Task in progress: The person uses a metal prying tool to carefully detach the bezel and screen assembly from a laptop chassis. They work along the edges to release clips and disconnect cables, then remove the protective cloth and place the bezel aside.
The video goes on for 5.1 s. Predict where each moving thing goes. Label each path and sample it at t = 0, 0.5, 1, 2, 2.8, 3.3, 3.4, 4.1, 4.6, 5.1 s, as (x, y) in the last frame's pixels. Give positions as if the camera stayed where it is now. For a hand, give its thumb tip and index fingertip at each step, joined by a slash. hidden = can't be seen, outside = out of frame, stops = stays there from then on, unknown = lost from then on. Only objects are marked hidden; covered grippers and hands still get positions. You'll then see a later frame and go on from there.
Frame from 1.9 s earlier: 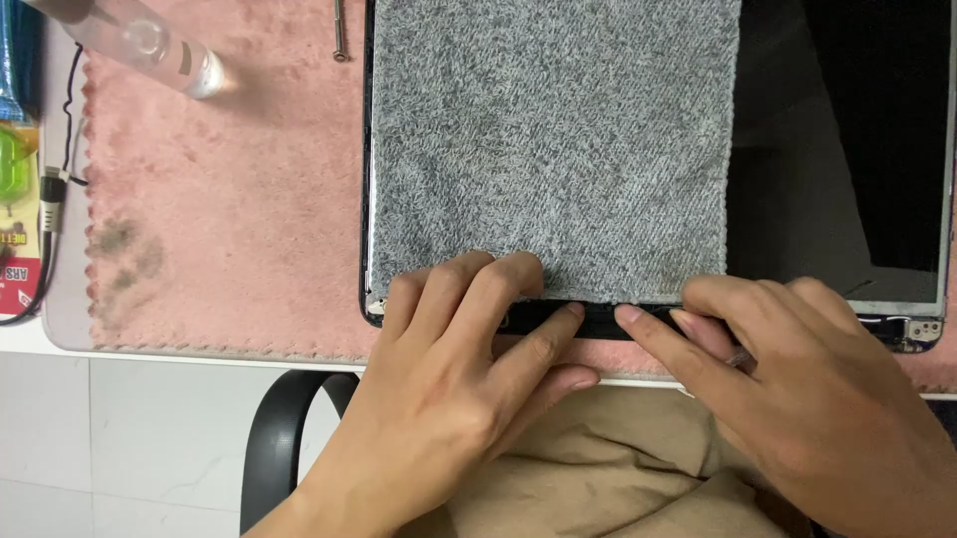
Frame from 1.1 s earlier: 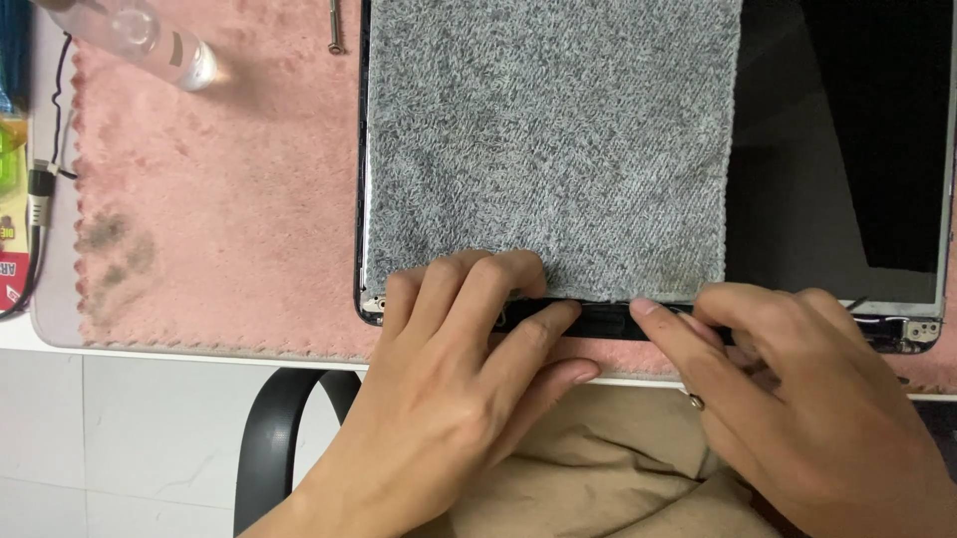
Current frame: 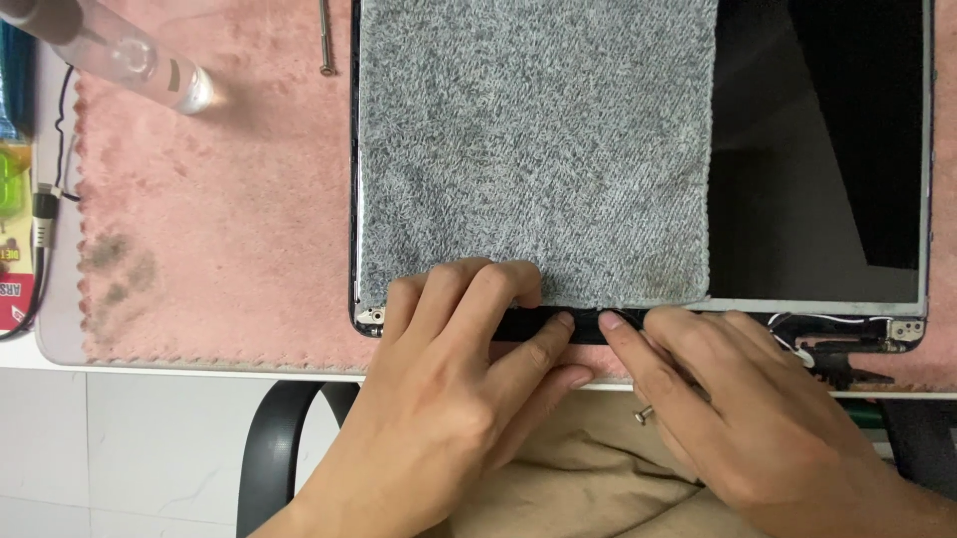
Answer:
thin metal screwdriver-like pry tool: (649, 412) (631, 413) (706, 403) (687, 404) (737, 379) (748, 386) (716, 402) (781, 414) (739, 384) (746, 391)
left hand: (580, 362)/(561, 318) (584, 364)/(559, 324) (586, 371)/(566, 319) (690, 429)/(635, 338) (689, 391)/(634, 346) (694, 426)/(642, 328) (690, 425)/(643, 331) (664, 429)/(630, 337) (667, 425)/(627, 325) (670, 436)/(626, 333)
right hand: (652, 387)/(610, 319) (640, 370)/(603, 317) (704, 360)/(680, 331) (687, 385)/(658, 322) (677, 384)/(659, 323) (699, 385)/(676, 320) (705, 399)/(696, 324) (739, 407)/(726, 383) (704, 376)/(677, 352) (715, 388)/(701, 366)

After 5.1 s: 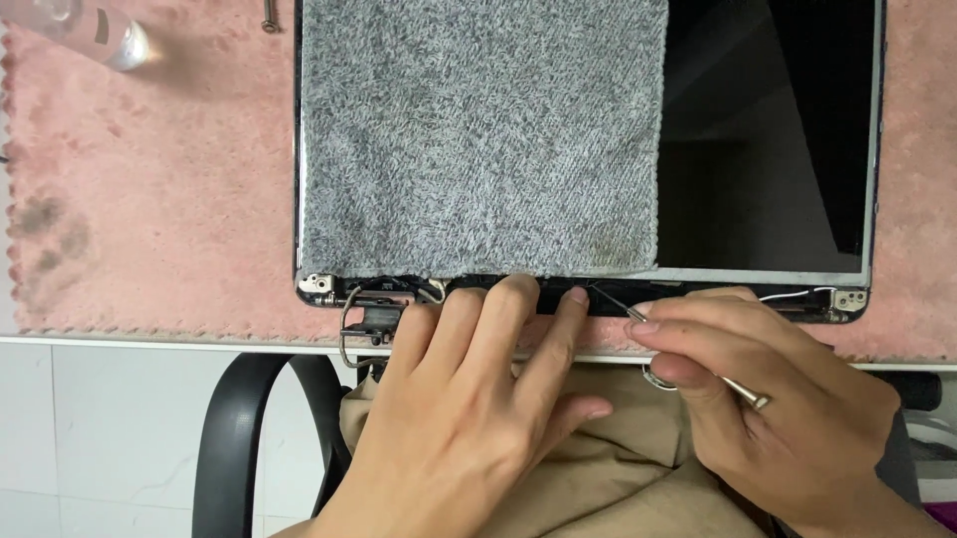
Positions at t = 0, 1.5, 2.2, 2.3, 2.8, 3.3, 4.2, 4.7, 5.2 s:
thin metal screwdriver-like pry tool: (688, 351) (683, 353) (680, 346) (682, 346) (682, 348) (676, 353) (687, 342) (828, 379) (784, 362)
left hand: (612, 397)/(573, 295) (620, 395)/(574, 291) (622, 397)/(576, 293) (622, 396)/(577, 293) (626, 399)/(572, 295) (640, 404)/(580, 294) (641, 401)/(580, 294) (619, 392)/(593, 311) (641, 375)/(620, 288)
right hand: (657, 349)/(646, 328) (661, 345)/(639, 323) (654, 331)/(631, 316) (665, 343)/(641, 314) (659, 341)/(642, 320) (645, 347)/(626, 327) (650, 316)/(622, 307) (824, 376)/(760, 343) (763, 354)/(727, 332)

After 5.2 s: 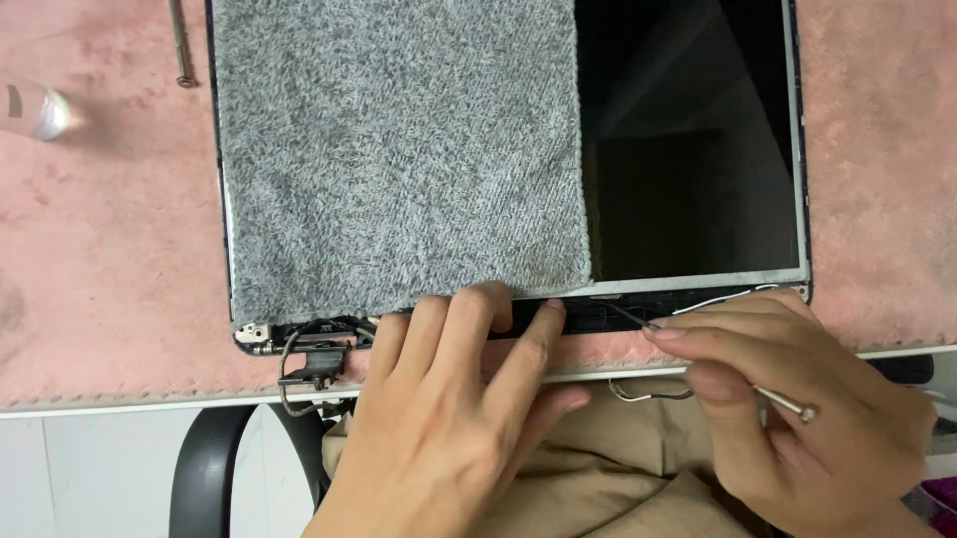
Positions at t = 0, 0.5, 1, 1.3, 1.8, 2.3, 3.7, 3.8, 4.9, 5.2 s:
thin metal screwdriver-like pry tool: (718, 363) (707, 359) (709, 336) (683, 250) (831, 243) (663, 326) (693, 309) (691, 306) (683, 314) (682, 310)
left hand: (585, 388)/(556, 303) (587, 380)/(549, 305) (589, 365)/(547, 308) (587, 363)/(547, 303) (581, 360)/(553, 306) (571, 366)/(557, 303) (576, 356)/(597, 303) (583, 358)/(597, 306) (662, 349)/(637, 316) (657, 332)/(637, 320)
right hand: (697, 357)/(664, 337) (679, 351)/(655, 333) (646, 318)/(622, 307) (635, 252)/(622, 310) (779, 257)/(724, 330) (654, 318)/(643, 305) (673, 302)/(670, 317) (667, 304)/(672, 313) (666, 300)/(680, 325) (671, 310)/(673, 311)

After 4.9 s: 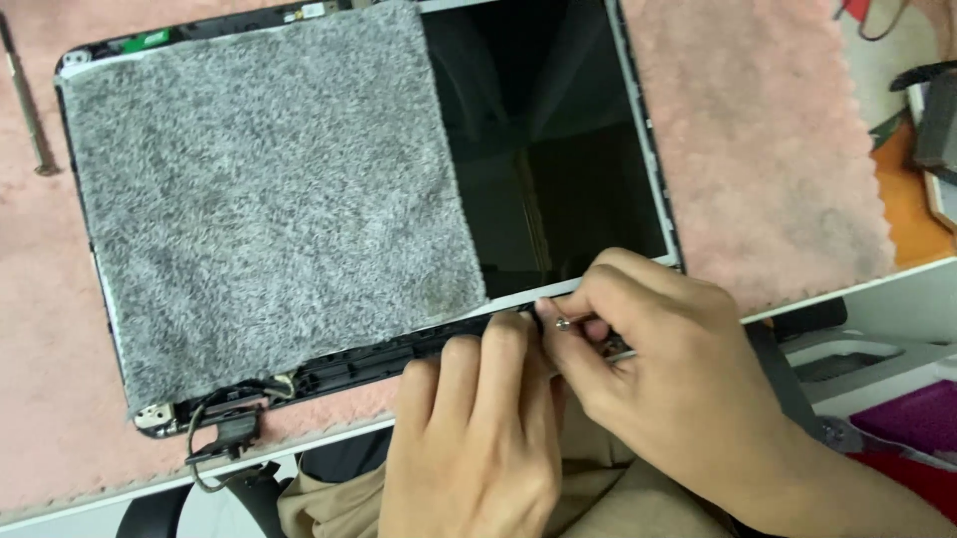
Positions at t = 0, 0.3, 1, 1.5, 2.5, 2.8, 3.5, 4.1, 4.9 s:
thin metal screwdriver-like pry tool: (576, 320) (572, 317) (753, 303) (640, 318) (718, 275) (688, 297) (626, 342) (598, 363) (625, 378)
white and black antenna wires: (589, 339) (589, 339) (589, 339) (589, 339) (589, 339) (589, 339) (575, 326) (566, 320) (577, 323)
left hand: (552, 359)/(532, 330) (549, 343)/(532, 334) (536, 365)/(522, 312) (515, 364)/(516, 313) (539, 376)/(526, 310) (541, 372)/(559, 321) (519, 351)/(550, 294) (539, 343)/(546, 292) (532, 360)/(547, 323)
right hand: (560, 310)/(574, 330) (564, 319)/(565, 319) (705, 316)/(624, 257) (610, 306)/(584, 313) (816, 245)/(738, 276) (867, 244)/(775, 302) (588, 333)/(593, 314) (592, 345)/(569, 295) (592, 323)/(595, 324)

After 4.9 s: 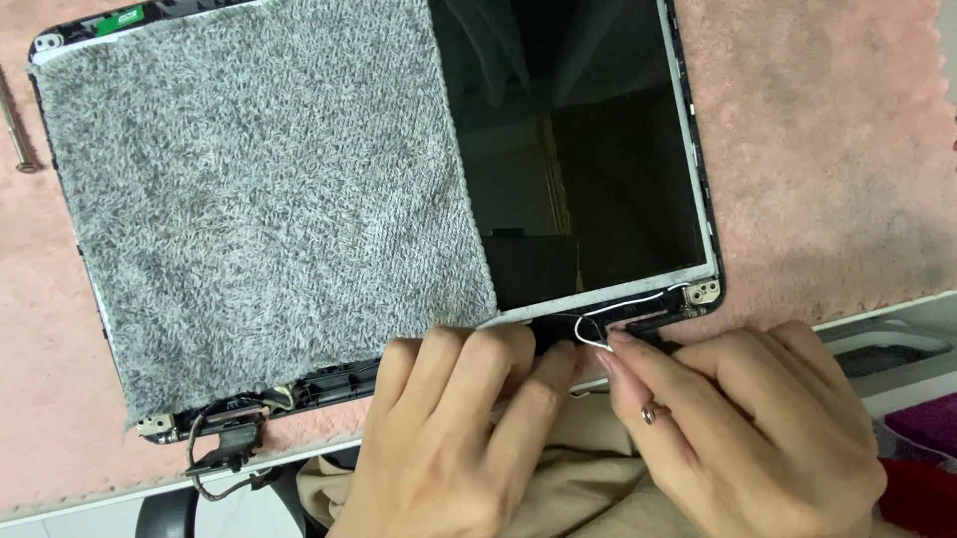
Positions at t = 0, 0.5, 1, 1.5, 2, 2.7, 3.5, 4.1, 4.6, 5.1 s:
thin metal screwdriver-like pry tool: (653, 409) (665, 395) (652, 385) (650, 397) (637, 403) (637, 386) (632, 378) (723, 340) (805, 316) (768, 317)
white and black antenna wires: (601, 344) (595, 340) (588, 329) (593, 340) (585, 338) (602, 342) (596, 334) (613, 338) (625, 341) (628, 344)
left hand: (549, 395)/(568, 345) (574, 385)/(576, 371) (554, 394)/(564, 322) (545, 373)/(563, 314) (513, 372)/(561, 311) (549, 368)/(555, 310) (579, 393)/(568, 392) (636, 434)/(624, 345) (666, 415)/(631, 365) (646, 399)/(631, 381)
right hand: (619, 343)/(622, 345) (596, 330)/(622, 337) (589, 318)/(611, 335) (609, 341)/(606, 325) (611, 344)/(592, 326) (597, 355)/(611, 320) (608, 342)/(617, 328) (695, 332)/(658, 305) (867, 305)/(768, 297) (796, 303)/(720, 298)

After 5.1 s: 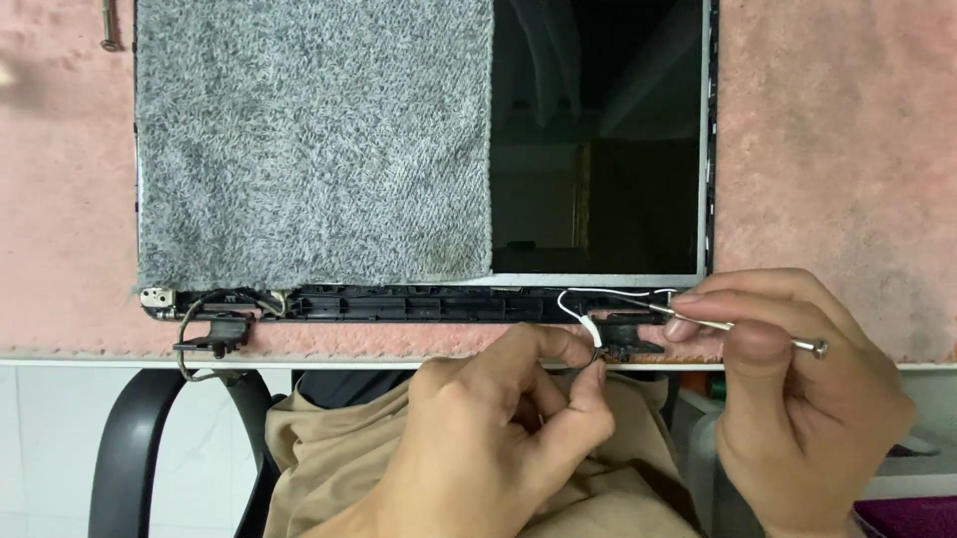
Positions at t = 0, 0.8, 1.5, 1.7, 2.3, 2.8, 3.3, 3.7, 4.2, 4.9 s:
thin metal screwdriver-like pry tool: (722, 326) (681, 343) (682, 346) (682, 345) (690, 342) (690, 341) (687, 339) (700, 364) (683, 342) (682, 348)
white and black antenna wires: (591, 329) (577, 337) (588, 337) (592, 339) (604, 332) (601, 336) (602, 328) (606, 323) (604, 328) (608, 318)
left hand: (596, 383)/(586, 365) (580, 387)/(559, 352) (600, 379)/(571, 294) (603, 388)/(572, 301) (606, 390)/(582, 291) (605, 389)/(573, 301) (596, 385)/(573, 293) stops
right hand: (747, 311)/(686, 305) (651, 327)/(644, 316) (656, 337)/(646, 322) (655, 337)/(646, 323) (660, 330)/(643, 318) (654, 327)/(644, 320) (659, 320)/(644, 315) (675, 361)/(665, 336) (656, 323)/(648, 314) (644, 346)/(639, 322)

